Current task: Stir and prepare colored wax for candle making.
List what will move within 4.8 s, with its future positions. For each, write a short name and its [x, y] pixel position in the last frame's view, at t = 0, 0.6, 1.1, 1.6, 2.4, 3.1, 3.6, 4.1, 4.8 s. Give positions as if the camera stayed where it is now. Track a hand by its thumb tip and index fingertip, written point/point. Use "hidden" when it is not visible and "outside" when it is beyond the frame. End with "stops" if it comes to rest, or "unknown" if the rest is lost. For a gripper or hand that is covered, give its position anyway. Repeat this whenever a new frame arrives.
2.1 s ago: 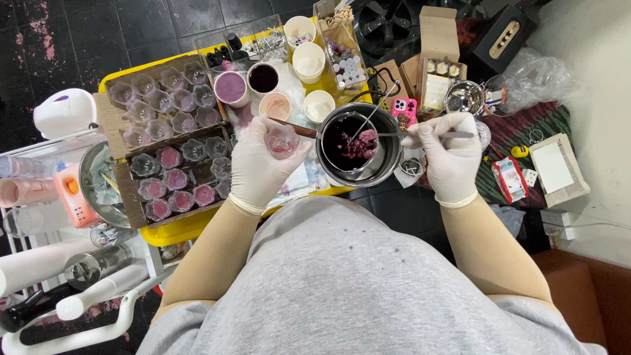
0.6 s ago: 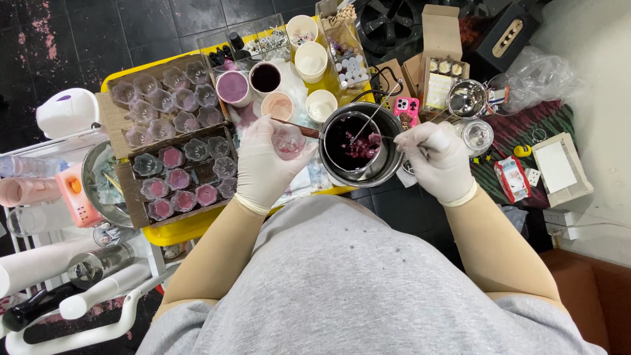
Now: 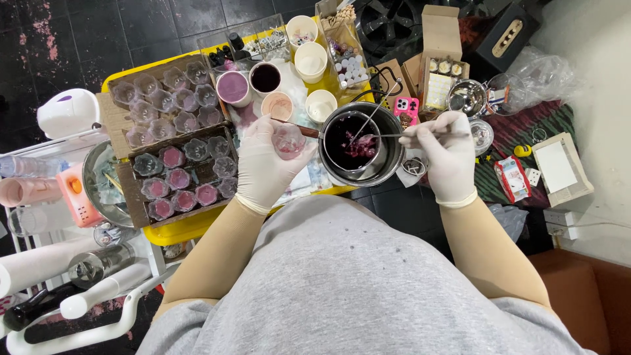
small clear faceted candle cup: [287, 142] [284, 143] [283, 143] [283, 142] [269, 137] [268, 128] [263, 143] [262, 156] [261, 165]
long metal spatula spoon: [404, 135] [407, 140] [413, 138] [423, 132] [405, 134] stops
left hand: [313, 148]/[290, 134] [308, 149]/[283, 132] [308, 149]/[282, 134] [308, 149]/[282, 134] [291, 159]/[278, 136] [291, 142]/[275, 123] [285, 154]/[271, 136] [292, 167]/[273, 152] [286, 172]/[268, 156]
right hand: [422, 127]/[434, 125] [431, 131]/[441, 132] [439, 128]/[449, 128] [454, 122]/[465, 121] [429, 125]/[435, 122] stops

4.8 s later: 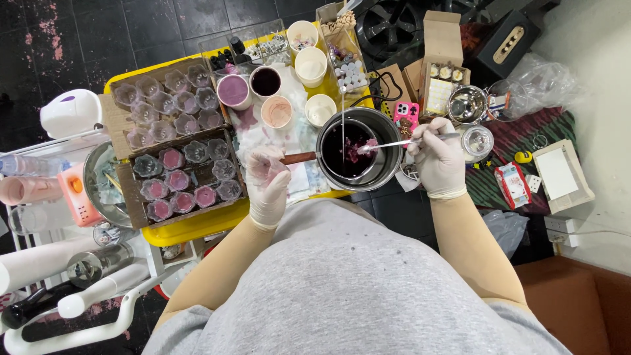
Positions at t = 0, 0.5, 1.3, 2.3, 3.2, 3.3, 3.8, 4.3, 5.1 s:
long metal spatula spoon: [404, 142] [406, 147] [418, 137] [422, 145] [416, 148] [415, 147] [399, 143] [391, 149] [429, 135]
right hand: [429, 133]/[433, 126] [428, 138]/[434, 129] [451, 127]/[457, 114] [445, 130]/[448, 126] [435, 141]/[440, 134] [439, 140]/[444, 132] [409, 147]/[410, 146] [397, 149]/[398, 151] [444, 123]/[452, 113]

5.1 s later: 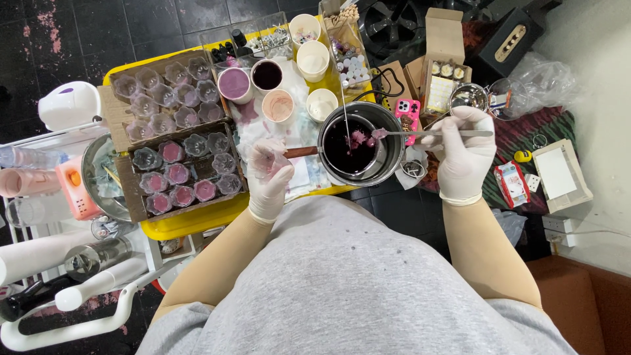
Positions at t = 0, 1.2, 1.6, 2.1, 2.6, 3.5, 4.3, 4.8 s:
small clear faceted candle cup: [266, 160] [267, 160] [275, 162] [298, 164] [315, 168] [304, 164] [303, 167] [305, 177]
long metal spatula spoon: [432, 133] [417, 144] [435, 132] [448, 138] [356, 181] [326, 191] [327, 190] [315, 204]
left hand: [292, 169]/[278, 154] [293, 167]/[278, 152] [303, 168]/[284, 154] [323, 166]/[302, 144] [332, 172]/[317, 147] [323, 169]/[298, 144] [327, 180]/[303, 150] [329, 185]/[305, 157]
right hand: [448, 121]/[456, 111] [424, 140]/[437, 130] [455, 118]/[464, 111] [493, 136]/[479, 132] [397, 228]/[386, 217] [337, 227]/[321, 231] [343, 233]/[332, 228] [343, 247]/[320, 244]

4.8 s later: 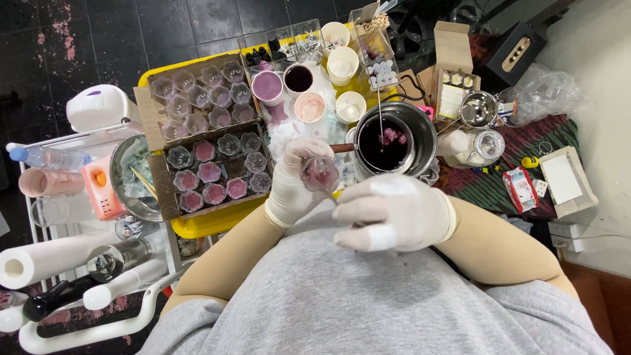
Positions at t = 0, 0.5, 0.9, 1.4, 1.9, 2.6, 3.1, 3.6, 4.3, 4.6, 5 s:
small clear faceted candle cup: [319, 175] [317, 177] [322, 177] [325, 178] [325, 179] [327, 178] [327, 177] [323, 167] [330, 176] [332, 169] [326, 169]
long metal spatula spoon: [333, 198] [343, 195] [354, 191] [359, 189] [367, 184] [363, 197] [369, 185] [351, 194] [363, 176] [389, 160] [423, 144]
left hand: [342, 183]/[320, 155] [334, 181]/[322, 159] [334, 184]/[326, 159] [335, 186]/[331, 159] [335, 184]/[331, 161] [334, 189]/[332, 160] [334, 182]/[331, 159] [334, 184]/[326, 158] [345, 191]/[341, 166] [352, 184]/[337, 159] [348, 178]/[329, 156]
right hand: [361, 241]/[339, 237] [371, 222]/[358, 221] [379, 200]/[376, 204] [384, 198]/[386, 206] [383, 183]/[388, 193] [387, 199]/[389, 201] [396, 191]/[398, 195] [381, 218]/[370, 222] [383, 182]/[377, 169] [421, 152]/[419, 153] [457, 135]/[442, 131]

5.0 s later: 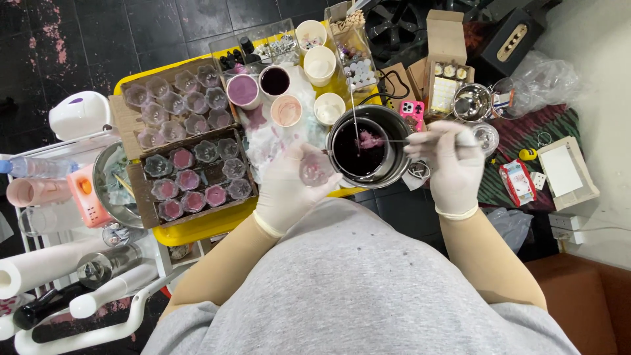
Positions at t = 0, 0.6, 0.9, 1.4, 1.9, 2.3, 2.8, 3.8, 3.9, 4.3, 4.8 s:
small clear faceted candle cup: [315, 170] [286, 167] [291, 166] stops
long metal spatula spoon: [414, 142] [384, 166] [397, 159] [413, 141] [423, 135] [429, 135] [435, 127] [442, 130] [433, 125] [424, 148] [393, 157]
left hand: [338, 178]/[318, 156] [310, 173]/[289, 159] [314, 173]/[293, 159] stops
right hand: [448, 133]/[434, 128] [390, 170]/[387, 165] [411, 155]/[409, 143] [441, 127]/[436, 115] [451, 118]/[447, 109] [459, 116]/[457, 109] [478, 108]/[474, 98] [478, 106]/[479, 95] [466, 108]/[466, 98] [444, 153]/[445, 142] [402, 173]/[397, 160]

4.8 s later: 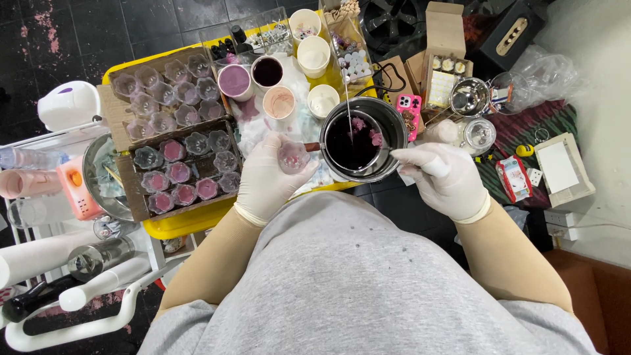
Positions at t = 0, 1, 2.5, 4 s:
small clear faceted candle cup: [293, 157] [298, 168] [260, 168] [275, 171]
long metal spatula spoon: [392, 152] [362, 183] [277, 192] [295, 181]
left hand: [315, 165]/[294, 150] [320, 169]/[303, 148] [288, 162]/[259, 147] [296, 165]/[279, 154]
right hand: [402, 168]/[397, 154] [433, 237]/[409, 213] [297, 259]/[296, 235] [321, 234]/[317, 214]

